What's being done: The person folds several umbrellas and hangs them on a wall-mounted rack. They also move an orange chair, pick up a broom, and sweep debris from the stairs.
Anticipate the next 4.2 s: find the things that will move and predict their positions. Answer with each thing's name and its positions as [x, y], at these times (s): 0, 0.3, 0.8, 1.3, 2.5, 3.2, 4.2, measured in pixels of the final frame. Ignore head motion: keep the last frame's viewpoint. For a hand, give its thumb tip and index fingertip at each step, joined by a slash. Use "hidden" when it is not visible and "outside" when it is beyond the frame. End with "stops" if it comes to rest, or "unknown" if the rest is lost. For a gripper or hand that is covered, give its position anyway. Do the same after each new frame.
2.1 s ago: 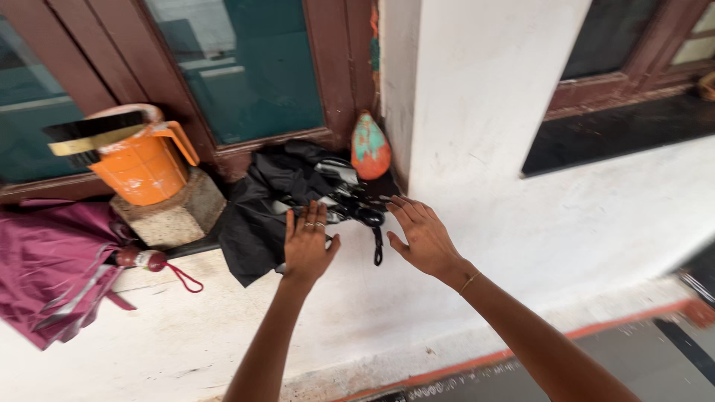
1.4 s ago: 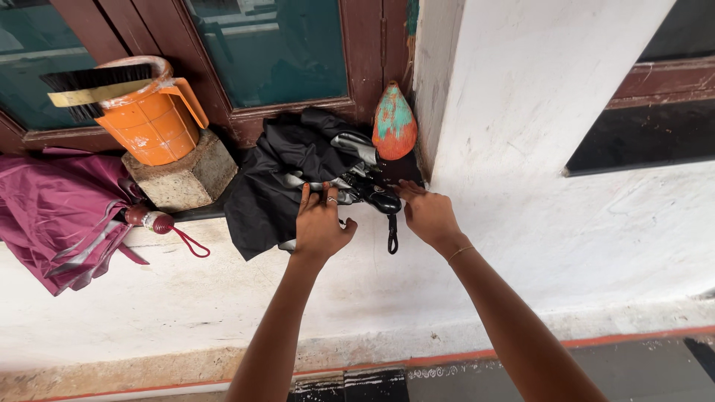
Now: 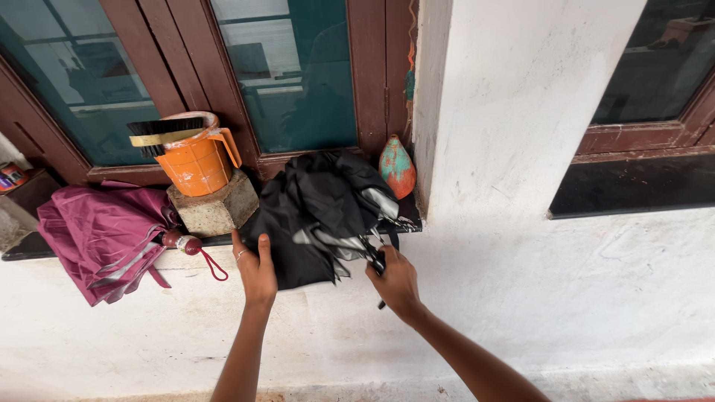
black folding umbrella: [318, 214] [305, 235] [203, 305] outside outside outside outside
left hand: [263, 233]/[232, 231] [239, 247]/[227, 228] [162, 373]/[156, 352] outside outside outside outside
right hand: [370, 265]/[380, 255] [364, 286]/[372, 273] [279, 338]/[285, 318] outside/[163, 393] outside outside outside

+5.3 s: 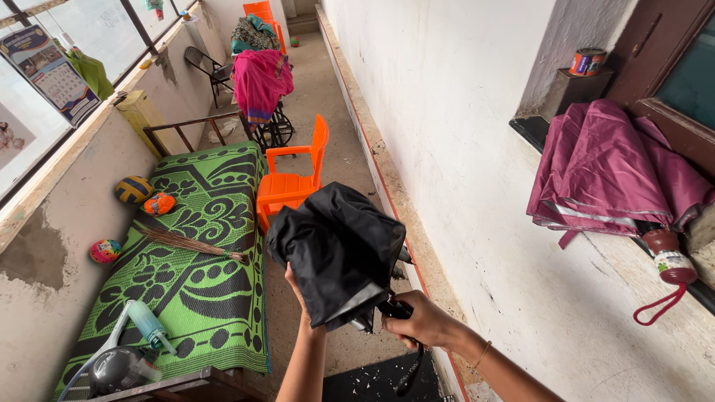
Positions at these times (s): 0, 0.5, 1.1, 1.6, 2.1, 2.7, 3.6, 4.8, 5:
black folding umbrella: [338, 255] [359, 249] [370, 240] [351, 265] [337, 241] [351, 248] [374, 255] [253, 226] [263, 207]
pink-purple folding umbrella: [609, 173] [609, 173] [609, 173] [609, 173] [609, 173] [609, 173] [486, 179] [318, 184] [326, 171]
left hand: [285, 266]/[315, 248] [315, 250]/[348, 236] [331, 238]/[349, 234] [313, 263]/[344, 244] [311, 235]/[322, 226] [332, 235]/[338, 225] [362, 244]/[370, 238] [230, 223]/[236, 217] [242, 202]/[247, 196]
right hand: [384, 330]/[389, 330] [411, 312]/[406, 330] [409, 329]/[410, 319] [419, 344]/[417, 343] [404, 301]/[412, 298] [531, 186]/[567, 173] [481, 257]/[508, 255] [346, 230]/[358, 209] [349, 211]/[359, 194]

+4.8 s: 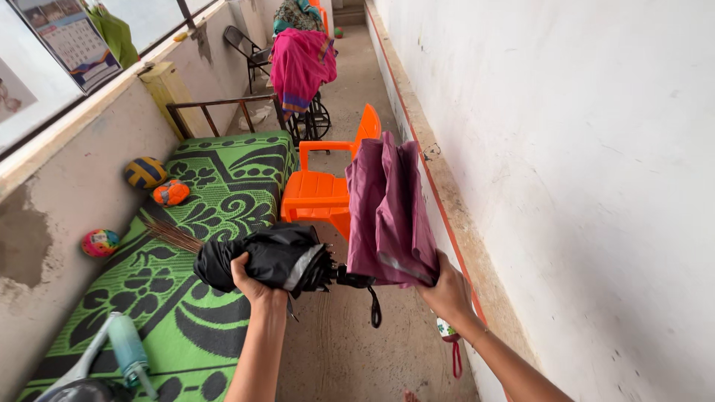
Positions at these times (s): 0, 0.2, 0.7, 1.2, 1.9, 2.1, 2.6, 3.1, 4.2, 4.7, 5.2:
black folding umbrella: [279, 259] [295, 230] [339, 168] [358, 126] [366, 96] [357, 87] [334, 72] [316, 50] [266, 20] [240, 10] [212, 18]
pink-purple folding umbrella: [391, 218] [398, 195] [407, 140] [407, 105] [405, 72] [395, 62] [365, 53] [330, 46] [259, 62] [238, 97] [233, 124]
left hand: [246, 253]/[256, 242] [267, 220]/[276, 211] [327, 156]/[331, 153] [349, 113]/[353, 111] [356, 92]/[357, 93] [349, 84]/[350, 84] [321, 78]/[321, 76] [297, 73]/[294, 73] [235, 91]/[228, 92] [217, 104]/[209, 107] [210, 111]/[203, 116]
right hand: [414, 281]/[435, 250] [416, 248]/[432, 224] [424, 186]/[434, 168] [421, 143]/[430, 132] [421, 102]/[425, 92] [411, 91]/[414, 81] [381, 80]/[381, 70] [348, 72]/[344, 61] [279, 80]/[270, 74] [251, 106]/[246, 109] [235, 133]/[236, 135]

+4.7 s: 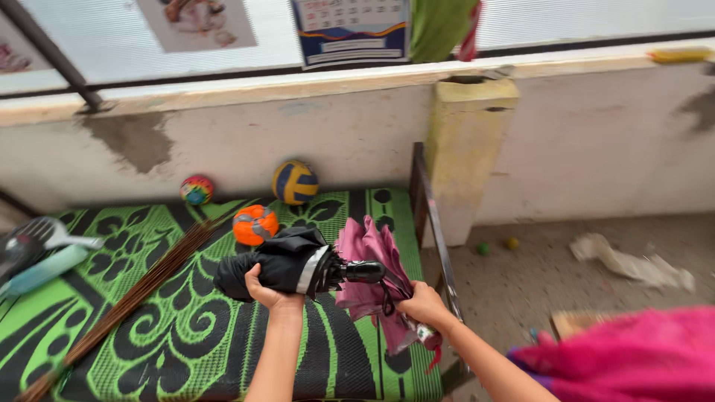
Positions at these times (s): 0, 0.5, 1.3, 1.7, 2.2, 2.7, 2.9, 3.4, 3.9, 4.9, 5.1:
black folding umbrella: [286, 267] [309, 194] [298, 285] [324, 257] stops
pink-purple folding umbrella: [374, 277] [371, 279] [359, 242] [342, 213] [323, 176] [299, 213] [297, 206] [296, 193] [307, 185] [299, 186] [301, 191]
left hand: [258, 266]/[268, 247] [255, 257]/[260, 243] [288, 292]/[265, 314] [288, 235]/[256, 244] [300, 173]/[277, 178] [292, 207]/[281, 204] [288, 204]/[284, 199] [278, 199]/[277, 189] [252, 195]/[268, 178] [265, 182]/[273, 175] [269, 177]/[275, 170]
right hand: [398, 307]/[405, 291] [374, 278]/[377, 280] [372, 265]/[375, 264] [367, 247]/[370, 232] [371, 265]/[369, 237] [387, 253]/[377, 229] [389, 242]/[385, 216] [377, 230]/[380, 231] [389, 225]/[391, 220] [384, 195]/[390, 182] [393, 220]/[406, 210]

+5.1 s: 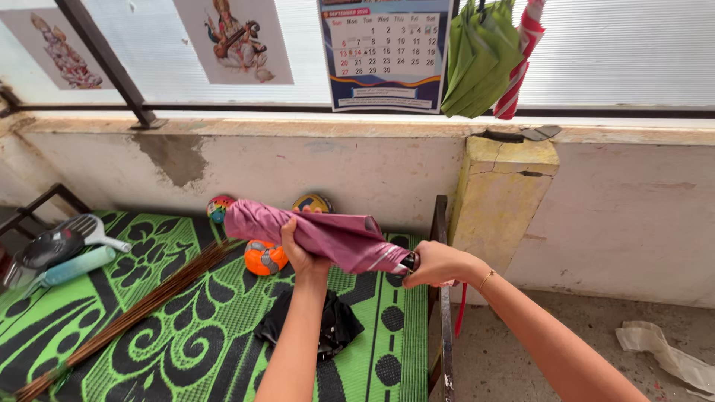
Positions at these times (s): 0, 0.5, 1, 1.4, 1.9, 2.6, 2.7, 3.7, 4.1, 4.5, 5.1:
pink-purple folding umbrella: [321, 238] [330, 238] [347, 230] [366, 232] [382, 241] [397, 285] [397, 281] [389, 278] [381, 281] [381, 294] [368, 268]
left hand: [291, 220]/[298, 212] [296, 218]/[299, 214] [322, 212]/[324, 208] [338, 213]/[340, 214] [355, 225]/[358, 224] [368, 239]/[372, 247] [371, 237]/[374, 244] [343, 239]/[350, 238] [337, 242]/[342, 241] [368, 259]/[371, 260] [358, 239]/[357, 241]
right hand: [411, 283]/[427, 273] [416, 272]/[424, 264] [431, 270]/[432, 250] [432, 277]/[448, 255] [401, 268]/[397, 268] [424, 271]/[422, 258] [419, 272]/[419, 257] [399, 301]/[376, 313] [394, 307]/[377, 308] [410, 273]/[416, 280] [398, 285]/[407, 287]

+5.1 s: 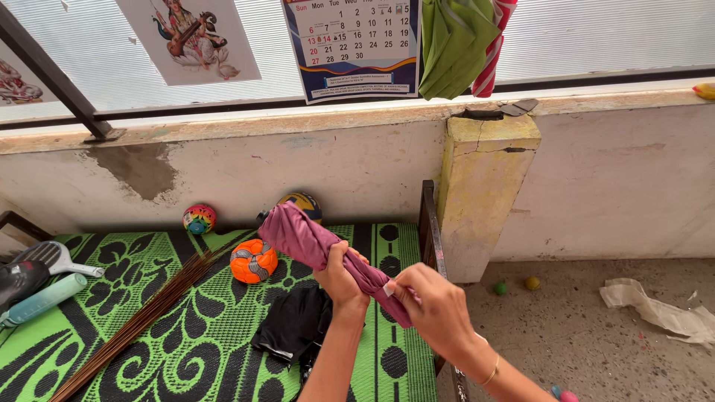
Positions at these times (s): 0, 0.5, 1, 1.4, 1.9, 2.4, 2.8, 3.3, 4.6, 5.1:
pink-purple folding umbrella: [357, 271] [356, 279] [342, 267] [336, 242] [283, 283] [257, 363] outside outside [420, 179] [492, 108]
left hand: [343, 242]/[341, 244] [336, 256]/[335, 261] [319, 236]/[319, 241] [365, 248]/[363, 245] [276, 272]/[271, 273] [217, 361]/[223, 360] outside outside [373, 139]/[371, 131] [451, 52]/[447, 45]
right hand: [391, 285]/[401, 286] [382, 299]/[387, 275] [370, 295]/[371, 264] [361, 284]/[370, 251] [393, 310]/[396, 291] [371, 278]/[367, 276] [338, 235]/[348, 249] [264, 324]/[237, 309] [375, 115]/[370, 90] [456, 9]/outside

